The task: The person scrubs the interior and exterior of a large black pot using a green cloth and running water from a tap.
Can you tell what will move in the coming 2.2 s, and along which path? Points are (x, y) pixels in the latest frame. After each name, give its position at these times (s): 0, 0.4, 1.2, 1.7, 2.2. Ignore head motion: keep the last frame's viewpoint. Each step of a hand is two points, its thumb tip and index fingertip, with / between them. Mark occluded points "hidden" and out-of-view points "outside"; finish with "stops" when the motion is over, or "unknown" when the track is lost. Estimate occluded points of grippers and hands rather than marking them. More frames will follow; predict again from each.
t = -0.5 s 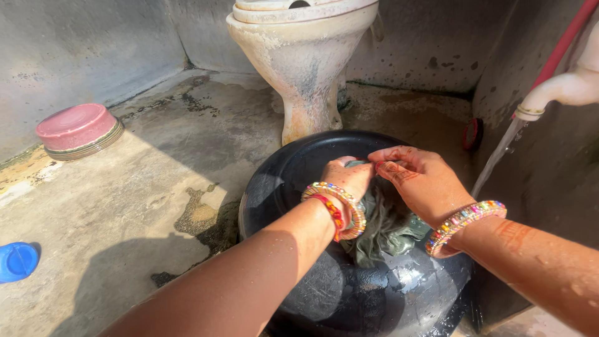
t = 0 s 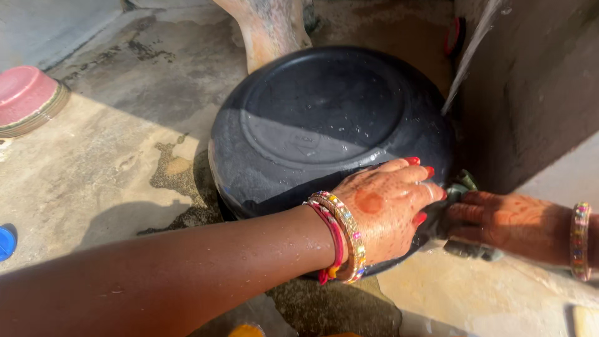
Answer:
large black pot: (332, 154) (331, 149) (302, 158) (304, 155) (308, 154)
green cloth: (465, 215) (416, 226) (386, 247) (413, 225) (433, 149)
left hand: (415, 218)/(431, 189) (386, 227)/(422, 177) (343, 232)/(349, 157) (399, 168)/(352, 103) (384, 204)/(354, 117)
right hand: (479, 243)/(438, 232) (418, 244)/(417, 210) (376, 270)/(357, 252) (419, 221)/(405, 202) (424, 158)/(431, 149)

